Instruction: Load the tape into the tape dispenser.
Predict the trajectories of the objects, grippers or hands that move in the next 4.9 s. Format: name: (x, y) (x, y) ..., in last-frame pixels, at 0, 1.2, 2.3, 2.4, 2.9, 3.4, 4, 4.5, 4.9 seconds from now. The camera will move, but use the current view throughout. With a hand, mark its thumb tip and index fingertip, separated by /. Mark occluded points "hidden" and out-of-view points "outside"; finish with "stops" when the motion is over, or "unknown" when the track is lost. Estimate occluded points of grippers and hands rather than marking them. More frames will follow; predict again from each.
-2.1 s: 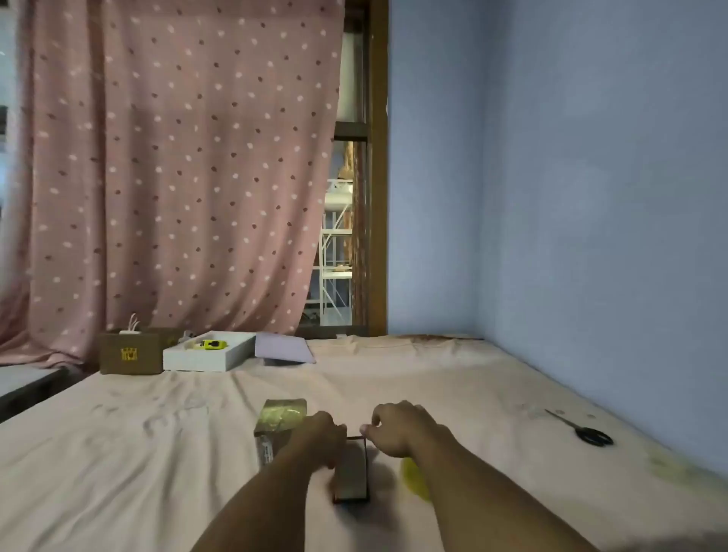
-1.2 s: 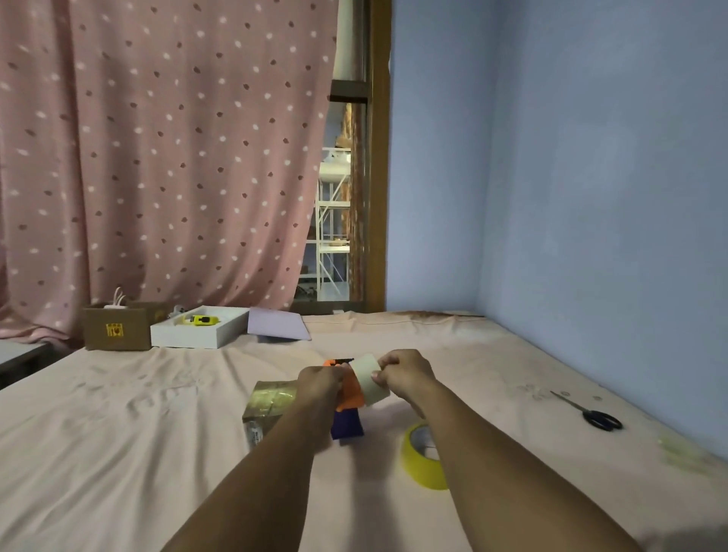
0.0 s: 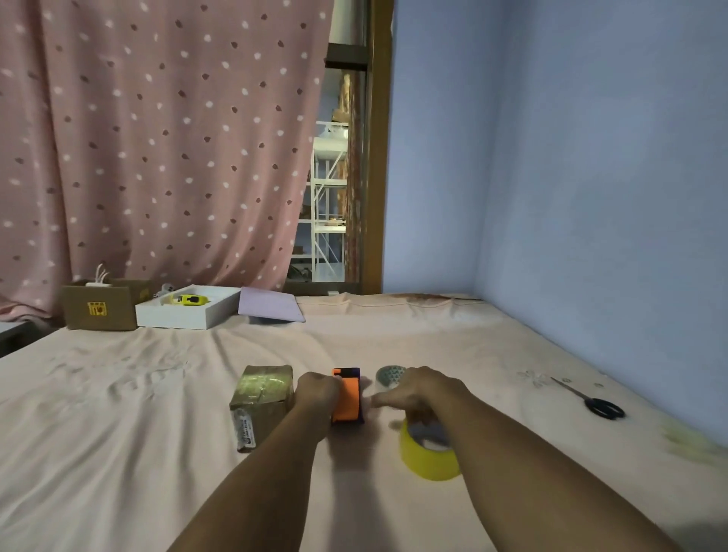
yellow tape roll: (431, 448) (370, 399) (359, 401) (358, 401) (354, 407) stops
left hand: (339, 385)/(340, 389) (335, 389)/(336, 392) (364, 397)/(351, 389) (364, 392)/(354, 385) (357, 407)/(351, 396) (353, 421)/(350, 403) (353, 417)/(353, 402) stops
right hand: (366, 400)/(402, 403) (366, 370)/(369, 375) (367, 365)/(354, 384) (372, 368)/(356, 386) (356, 367)/(359, 382) (366, 379)/(359, 380) (368, 372)/(369, 379) (363, 372)/(368, 385) (359, 368)/(360, 373)

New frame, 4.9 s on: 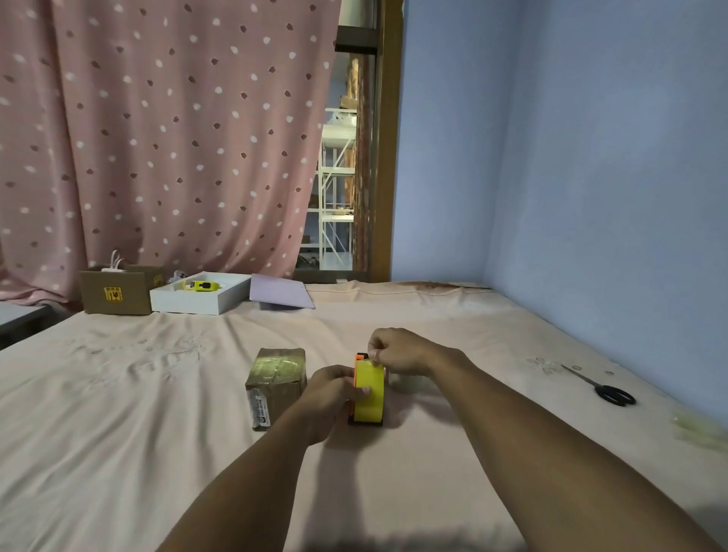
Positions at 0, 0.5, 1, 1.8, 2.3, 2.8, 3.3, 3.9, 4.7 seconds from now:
blue and orange tape dispenser: (362, 387) (362, 387) (362, 388) (362, 387) (367, 386) (387, 399) (393, 402) stops
yellow tape roll: (369, 392) (370, 392) (370, 392) (371, 394) (376, 390) (372, 404) (372, 412) (375, 414) (377, 416)
left hand: (367, 398)/(368, 384) (367, 397)/(368, 383) (368, 397)/(368, 384) (377, 388)/(375, 385) (385, 376)/(379, 379) (394, 384)/(376, 390) (395, 389)/(381, 401) (397, 387)/(381, 404) (398, 390)/(390, 402)
right hand: (371, 352)/(371, 356) (365, 358)/(364, 361) (367, 356)/(362, 347) (366, 363)/(365, 361) (375, 342)/(374, 343) (381, 362)/(380, 363) (390, 366)/(392, 365) (395, 377)/(398, 367) (398, 378)/(409, 375)

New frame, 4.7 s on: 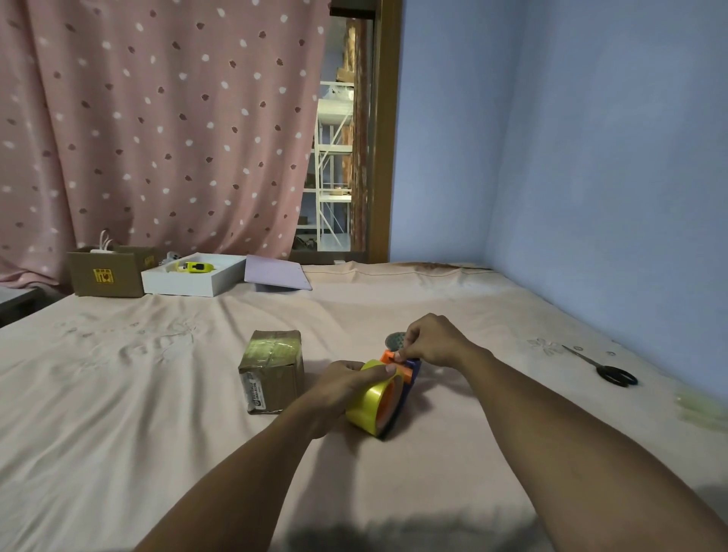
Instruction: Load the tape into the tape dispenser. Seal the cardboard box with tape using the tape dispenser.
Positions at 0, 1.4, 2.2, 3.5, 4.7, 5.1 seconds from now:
blue and orange tape dispenser: (396, 388) (393, 400) (394, 369) (334, 294) (319, 316) (327, 321)
yellow tape roll: (375, 398) (367, 409) (368, 378) (339, 323) (347, 325) (356, 325)
small cardboard box with label: (271, 371) (271, 371) (271, 371) (278, 374) (303, 380) (303, 380)
left hand: (397, 373)/(388, 384) (382, 367)/(373, 389) (376, 335)/(370, 352) (271, 355)/(265, 364) (263, 306)/(260, 291) (231, 359)/(234, 356)
right hand: (397, 360)/(408, 357) (429, 375)/(443, 376) (444, 334)/(421, 362) (334, 319)/(336, 298) (324, 334)/(312, 295) (334, 333)/(314, 300)

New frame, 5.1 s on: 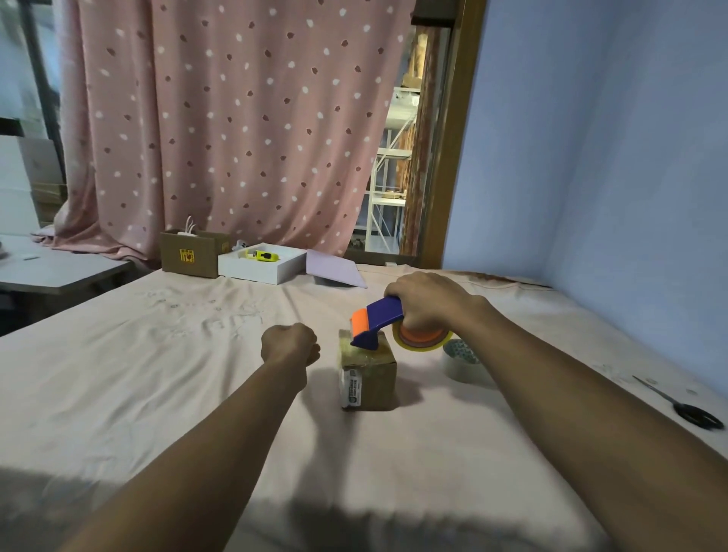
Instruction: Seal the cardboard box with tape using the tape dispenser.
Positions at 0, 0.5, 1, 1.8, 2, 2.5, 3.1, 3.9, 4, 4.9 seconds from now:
blue and orange tape dispenser: (395, 319) (394, 324) (397, 327) (410, 332) (413, 334) (428, 336) (466, 342) (492, 357) (492, 356) (465, 371)
yellow tape roll: (422, 326) (422, 332) (425, 337) (436, 347) (439, 350) (455, 353) (492, 361) (522, 373) (521, 373) (494, 387)
small cardboard box with label: (367, 371) (367, 371) (369, 372) (376, 375) (378, 376) (385, 379) (389, 379) (394, 379) stops
left hand: (304, 342)/(307, 340) (331, 369)/(329, 365) (332, 377)/(355, 370) (352, 330)/(368, 345) (353, 332)/(366, 347) (360, 336)/(369, 351) (365, 337)/(373, 357) (379, 347)/(385, 315) (390, 359)/(405, 321) (424, 360)/(416, 342)
right hand: (401, 330)/(383, 297) (401, 332)/(383, 307) (406, 339)/(388, 309) (422, 349)/(406, 311) (426, 352)/(409, 315) (444, 350)/(425, 317) (482, 352)/(462, 324) (500, 365)/(481, 337) (499, 363)/(479, 338) (474, 377)/(457, 351)

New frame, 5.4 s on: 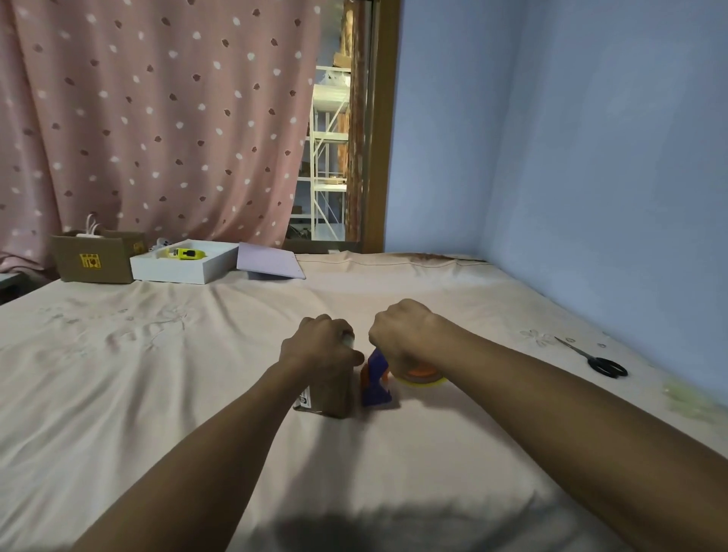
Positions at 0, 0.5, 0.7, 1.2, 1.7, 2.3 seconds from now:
blue and orange tape dispenser: (389, 369) (411, 347) (420, 345) (466, 342) (479, 373) (477, 376)
yellow tape roll: (419, 364) (438, 365) (440, 369) (462, 368) (474, 397) (474, 403)
small cardboard box with label: (325, 378) (323, 378) (325, 377) (319, 377) (312, 378) (309, 376)
left hand: (360, 355)/(353, 335) (355, 362)/(343, 335) (347, 359)/(330, 336) (340, 352)/(321, 337) (329, 356)/(314, 340) (328, 333)/(306, 328)
right hand: (395, 360)/(392, 346) (424, 347)/(422, 339) (436, 355)/(436, 351) (471, 364)/(476, 360) (489, 395)/(493, 390) (474, 392)/(486, 378)

